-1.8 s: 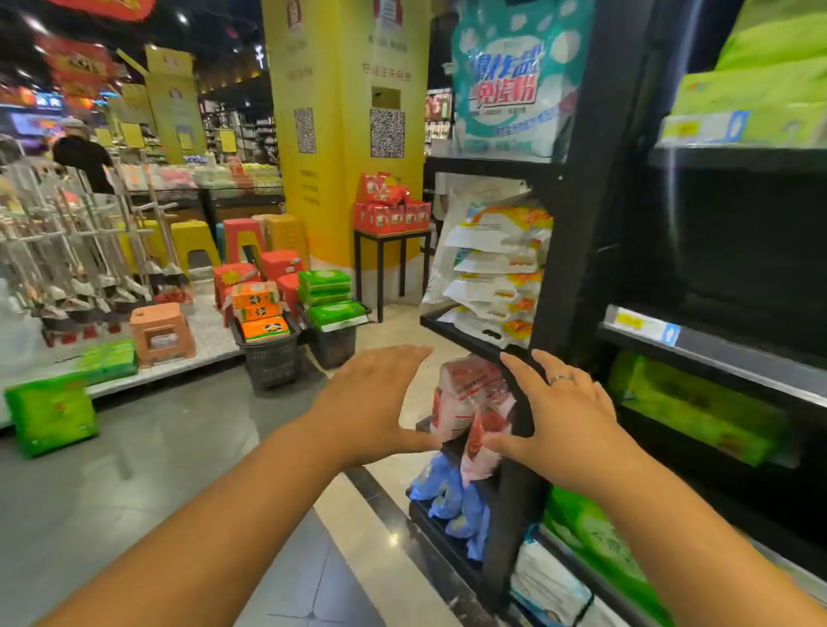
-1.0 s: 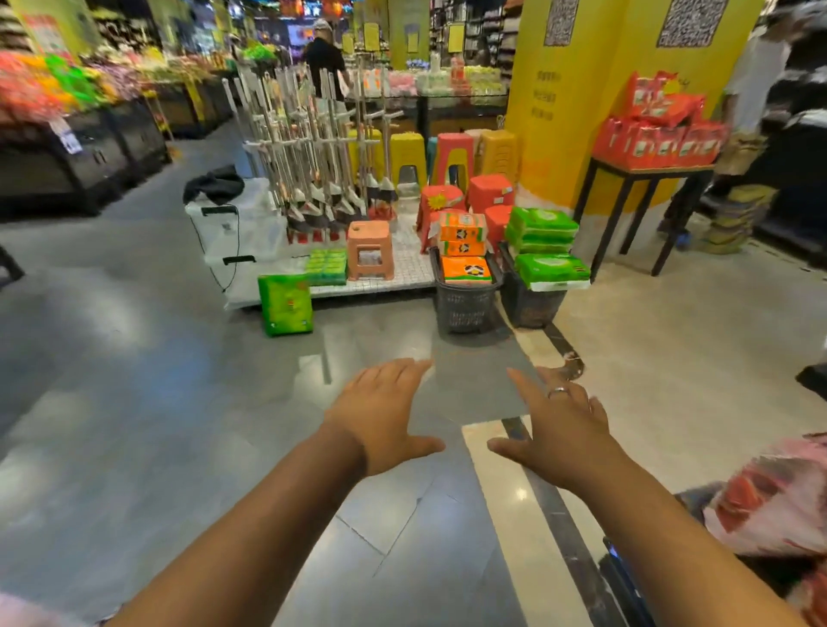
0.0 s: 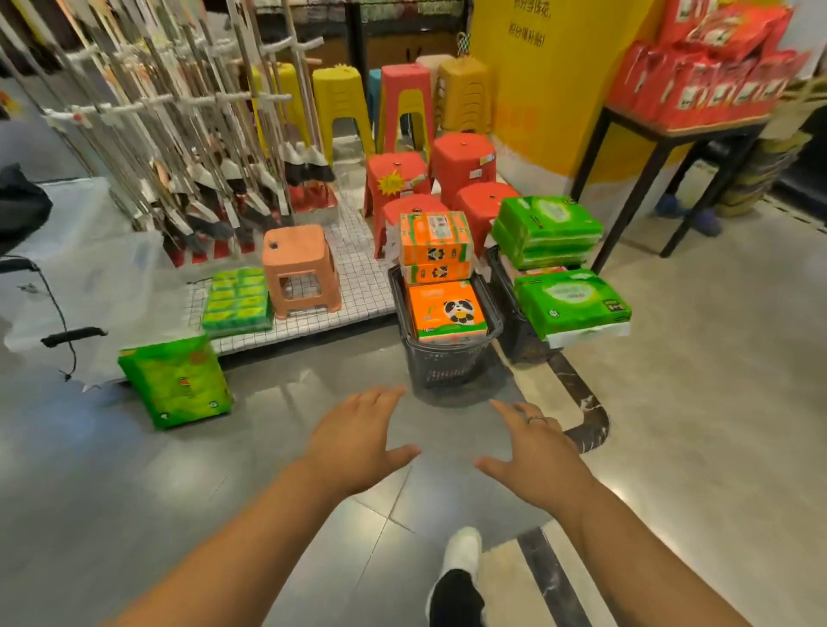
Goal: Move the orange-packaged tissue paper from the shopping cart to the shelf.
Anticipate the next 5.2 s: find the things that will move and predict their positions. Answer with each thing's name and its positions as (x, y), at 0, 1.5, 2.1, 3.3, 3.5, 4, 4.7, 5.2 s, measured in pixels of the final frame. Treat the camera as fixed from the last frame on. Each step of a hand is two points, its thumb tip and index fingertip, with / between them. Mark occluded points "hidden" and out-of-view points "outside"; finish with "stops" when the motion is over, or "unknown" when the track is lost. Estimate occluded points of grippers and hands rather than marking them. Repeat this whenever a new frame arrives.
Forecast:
black basket of orange tissue packs: (445, 317) (445, 317) (438, 316) (463, 284) (478, 294) (509, 369) outside hidden
left hand: (423, 436)/(407, 372) (424, 286)/(407, 283) (420, 294)/(403, 285) (429, 238)/(424, 218) (441, 241)/(441, 222) (472, 277)/(501, 260) outside unknown
right hand: (473, 446)/(495, 387) (463, 286)/(470, 277) (467, 287)/(473, 278) (496, 257)/(526, 253) (510, 273)/(548, 270) (496, 359)/(556, 392) outside unknown

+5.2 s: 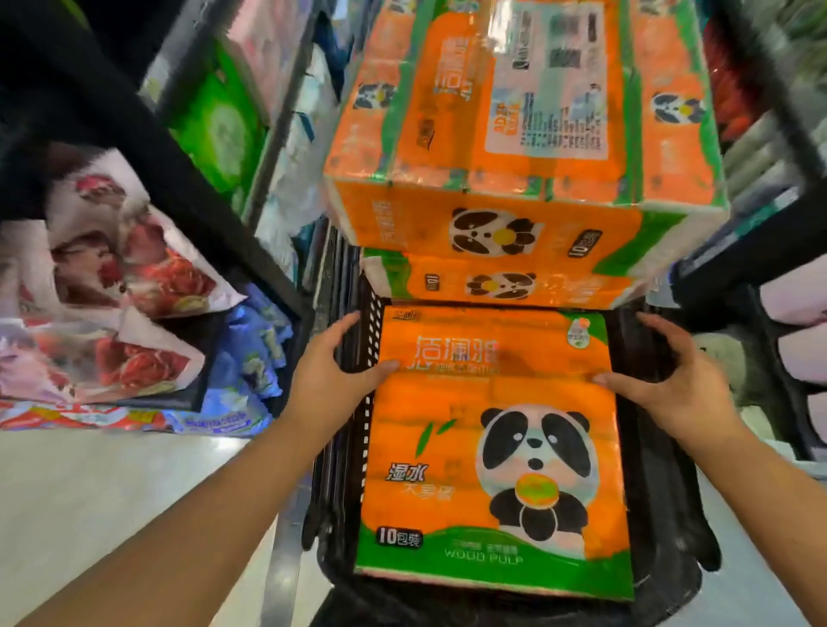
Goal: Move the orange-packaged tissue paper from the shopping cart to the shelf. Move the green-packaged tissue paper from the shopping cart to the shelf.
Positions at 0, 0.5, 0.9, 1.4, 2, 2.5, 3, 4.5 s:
black basket of orange tissue packs: (498, 343) (517, 78) outside outside outside (386, 12) (375, 22) outside
left hand: (397, 358)/(355, 304) (445, 104)/(410, 75) outside outside outside (361, 37)/(347, 32) (350, 51)/(337, 42) outside
right hand: (594, 372)/(637, 310) (578, 104)/(607, 72) outside outside outside (411, 34)/(424, 29) (400, 42)/(415, 40) outside

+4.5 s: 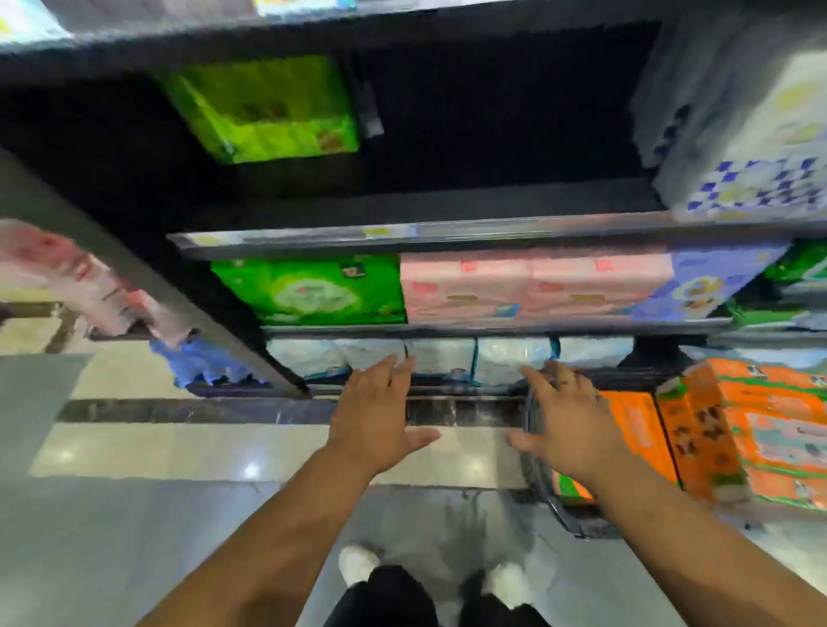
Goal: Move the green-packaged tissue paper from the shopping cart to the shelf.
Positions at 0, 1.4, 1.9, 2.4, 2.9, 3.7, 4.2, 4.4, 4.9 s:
left hand: (430, 423)/(398, 347) outside outside outside outside outside outside outside outside
right hand: (486, 428)/(508, 359) outside outside outside outside outside outside outside outside

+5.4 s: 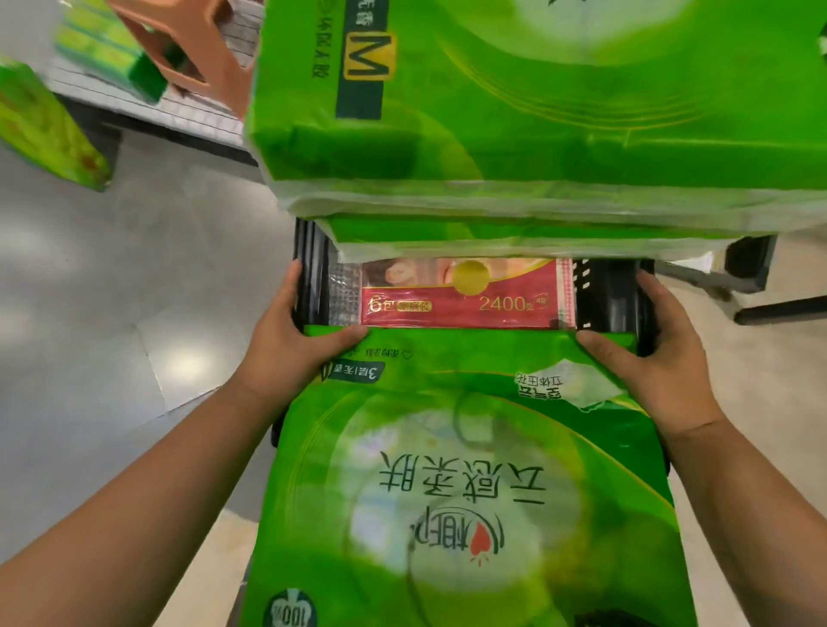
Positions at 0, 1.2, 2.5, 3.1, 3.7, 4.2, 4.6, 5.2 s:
black basket of green tissue packs: (472, 310) outside hidden hidden hidden outside outside outside
green tissue pack: (562, 71) hidden hidden hidden hidden hidden outside outside
left hand: (363, 334)/(299, 260) outside unknown
right hand: (576, 326)/(624, 264) outside unknown

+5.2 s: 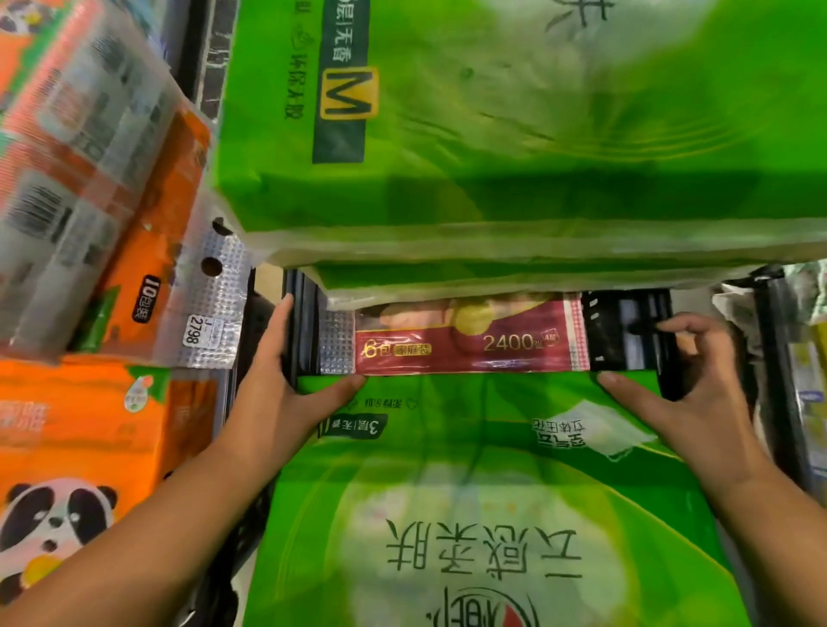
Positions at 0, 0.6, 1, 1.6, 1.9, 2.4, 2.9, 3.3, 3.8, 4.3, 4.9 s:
black basket of green tissue packs: (476, 356) (484, 354) (499, 367) (499, 367) (499, 367) (499, 367) (499, 367) (499, 367) (499, 367) hidden hidden
green tissue pack: (543, 84) (596, 44) outside outside (604, 4) outside hidden hidden hidden hidden hidden
left hand: (360, 382)/(291, 288) (371, 363)/(292, 282) (346, 446)/(291, 298) outside outside outside unknown
right hand: (615, 381)/(658, 323) (608, 378)/(670, 316) (697, 443)/(771, 354) outside outside outside unknown

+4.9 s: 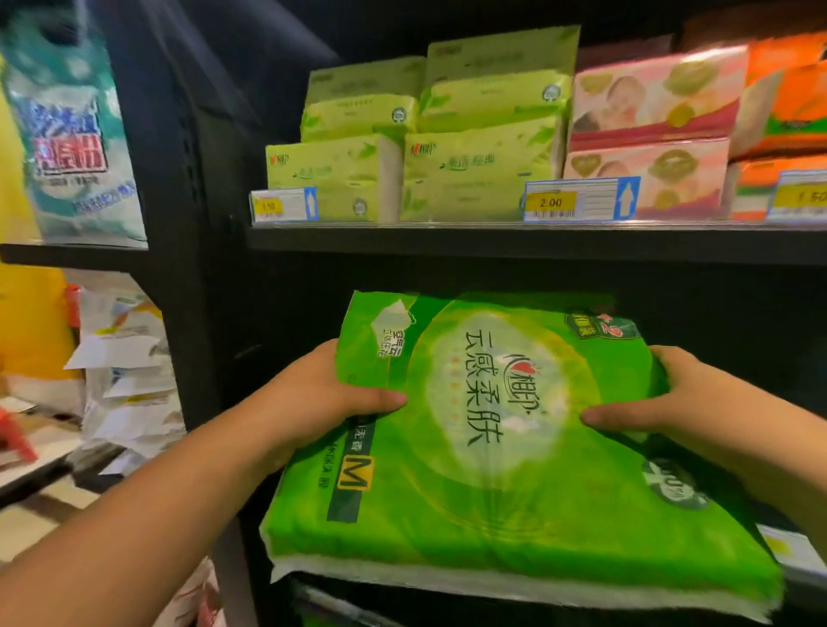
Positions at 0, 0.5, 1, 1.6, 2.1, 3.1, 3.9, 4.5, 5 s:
green tissue pack: (504, 427) (461, 358) (424, 333) (424, 327) (418, 315) (406, 305) (417, 333) hidden hidden
left hand: (400, 404)/(391, 366) (384, 348)/(373, 324) (378, 339)/(349, 296) (385, 363)/(340, 300) (389, 363)/(384, 306) (390, 347)/(397, 304) (525, 584)/(561, 508) unknown

